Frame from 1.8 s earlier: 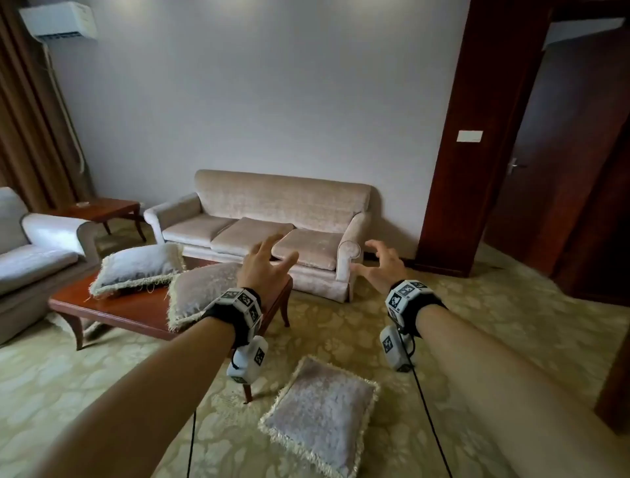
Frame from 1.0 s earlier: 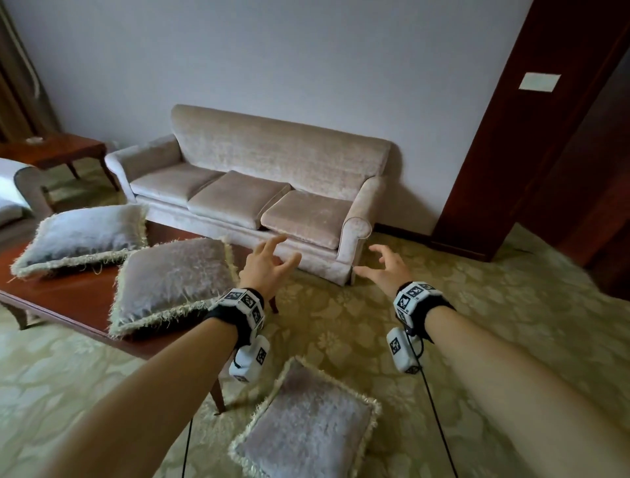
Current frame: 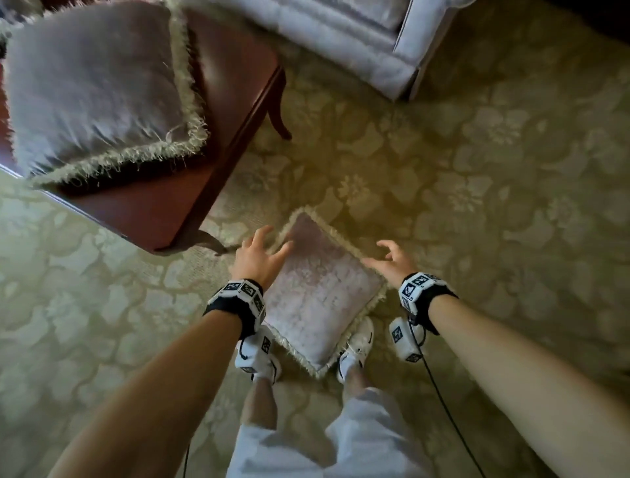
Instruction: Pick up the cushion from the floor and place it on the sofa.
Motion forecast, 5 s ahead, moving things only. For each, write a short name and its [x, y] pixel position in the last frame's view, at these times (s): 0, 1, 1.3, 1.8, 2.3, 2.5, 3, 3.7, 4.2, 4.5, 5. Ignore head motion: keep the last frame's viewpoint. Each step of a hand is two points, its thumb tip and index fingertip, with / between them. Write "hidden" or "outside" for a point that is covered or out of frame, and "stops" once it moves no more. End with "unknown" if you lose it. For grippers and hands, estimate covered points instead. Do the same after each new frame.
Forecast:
mauve velvet fringed cushion: [315, 291] [315, 291] [315, 291] [319, 287] [318, 286] [323, 277] [350, 236] [438, 75] outside outside outside
left hand: [294, 239]/[275, 228] [297, 270]/[284, 256] [298, 269]/[284, 250] [300, 271]/[278, 243] [305, 273]/[279, 253] [307, 267]/[277, 248] [336, 235]/[287, 208] [441, 8]/outside outside outside outside
right hand: [358, 259]/[374, 245] [327, 286]/[352, 298] [330, 289]/[363, 301] [340, 292]/[374, 304] [333, 288]/[353, 296] [339, 283]/[363, 289] [367, 242]/[403, 253] [521, 14]/[590, 54] outside outside outside

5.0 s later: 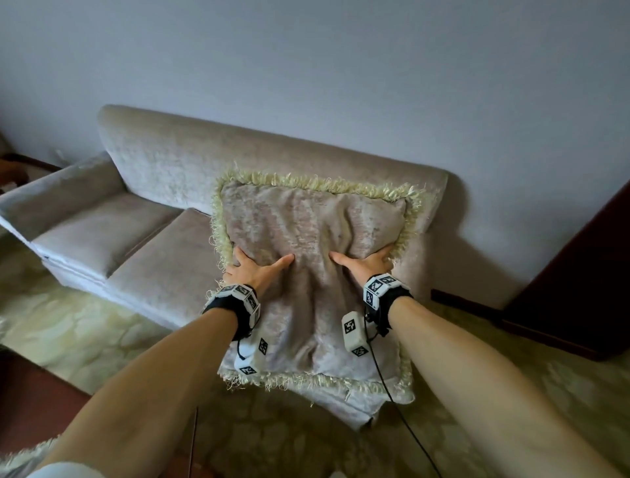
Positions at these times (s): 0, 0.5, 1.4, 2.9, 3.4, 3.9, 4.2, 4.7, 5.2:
mauve velvet fringed cushion: [313, 278] [309, 225] [315, 207] [326, 218] [329, 223] [329, 223] [322, 224] stops
left hand: [293, 253]/[234, 247] [295, 205]/[257, 216] [305, 190]/[279, 214] [321, 184]/[310, 188] [328, 192]/[316, 192] [329, 193]/[315, 189] [320, 183]/[308, 175] [282, 166]/[269, 159] [188, 181]/[172, 179]
right hand: [330, 251]/[393, 246] [322, 203]/[371, 191] [331, 177]/[358, 170] [337, 201]/[361, 199] [336, 200]/[359, 209] [342, 196]/[364, 202] [338, 185]/[356, 180] [306, 171]/[318, 162] [220, 180]/[227, 169]

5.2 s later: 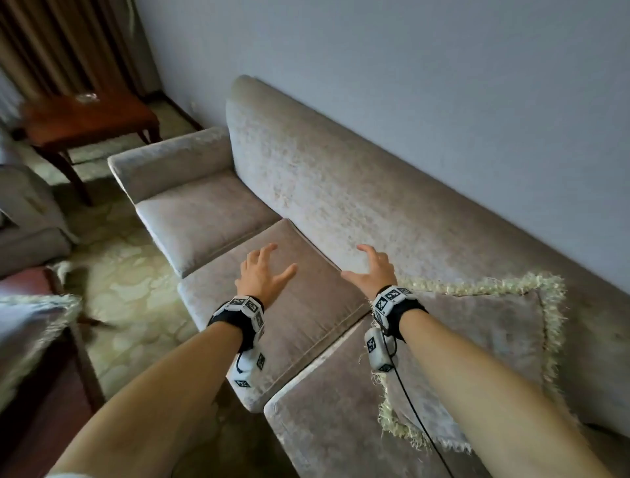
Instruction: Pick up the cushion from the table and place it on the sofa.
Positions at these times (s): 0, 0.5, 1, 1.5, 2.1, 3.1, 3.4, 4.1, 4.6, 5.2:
left hand: [295, 264]/[275, 246] [128, 276]/[109, 264] outside outside outside outside outside outside outside outside
right hand: [341, 272]/[356, 249] [188, 270]/[203, 243] [15, 312]/[21, 282] outside outside outside outside outside outside outside

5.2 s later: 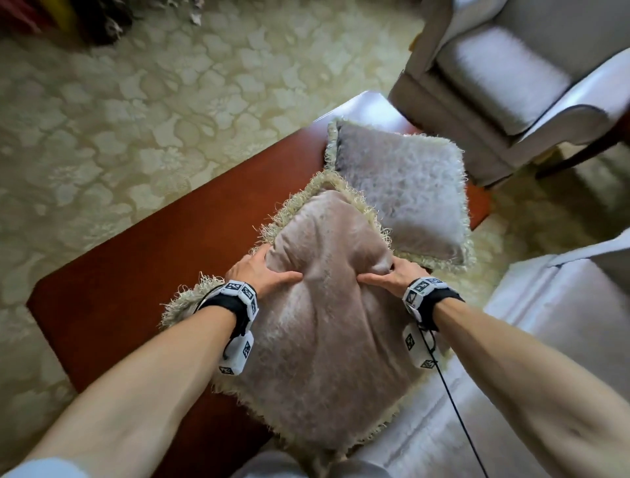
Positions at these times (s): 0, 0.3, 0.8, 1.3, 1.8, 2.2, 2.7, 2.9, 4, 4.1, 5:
mauve velvet fringed cushion: [323, 317] [409, 329] [619, 414] outside outside outside outside outside outside outside outside
left hand: [304, 273]/[272, 249] [420, 282]/[377, 241] outside outside outside outside outside outside outside outside outside
right hand: [355, 275]/[372, 267] [469, 297]/[477, 286] outside outside outside outside outside outside outside outside outside

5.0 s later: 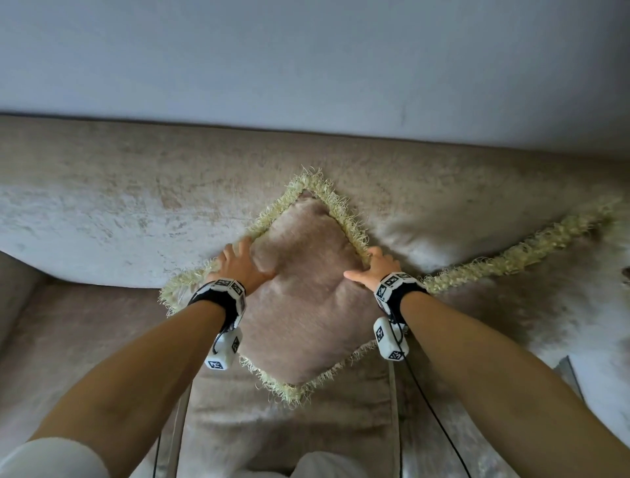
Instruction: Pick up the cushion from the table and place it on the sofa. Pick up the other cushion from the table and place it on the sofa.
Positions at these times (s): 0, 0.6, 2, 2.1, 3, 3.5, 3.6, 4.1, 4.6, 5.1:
mauve velvet fringed cushion: [303, 291] [284, 290] stops
left hand: [281, 271]/[251, 238] [241, 264]/[207, 234] unknown
right hand: [344, 274]/[370, 255] [326, 265]/[345, 231] outside outside unknown

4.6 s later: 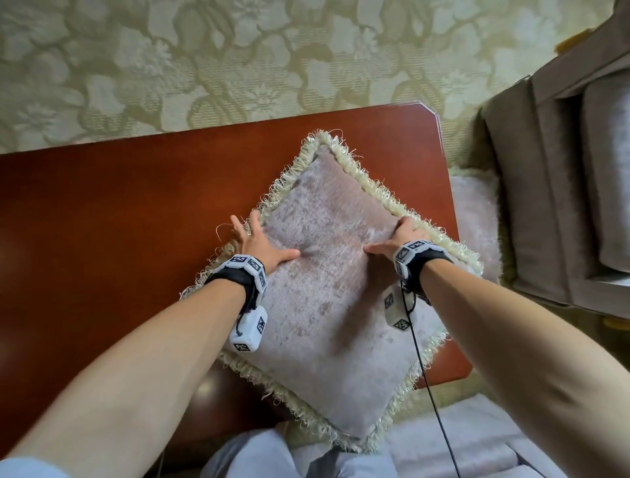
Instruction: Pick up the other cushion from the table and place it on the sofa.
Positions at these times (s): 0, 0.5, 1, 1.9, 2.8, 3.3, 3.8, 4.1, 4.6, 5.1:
mauve velvet fringed cushion: [333, 291] [332, 293] [338, 312] [517, 408] outside outside outside outside outside outside
left hand: [300, 253]/[254, 210] [301, 258]/[261, 223] [319, 285]/[271, 248] [583, 440]/[533, 315] outside outside outside outside outside outside
right hand: [363, 247]/[402, 226] [372, 255]/[408, 220] [385, 294]/[399, 272] outside/[627, 451] outside outside outside outside outside outside

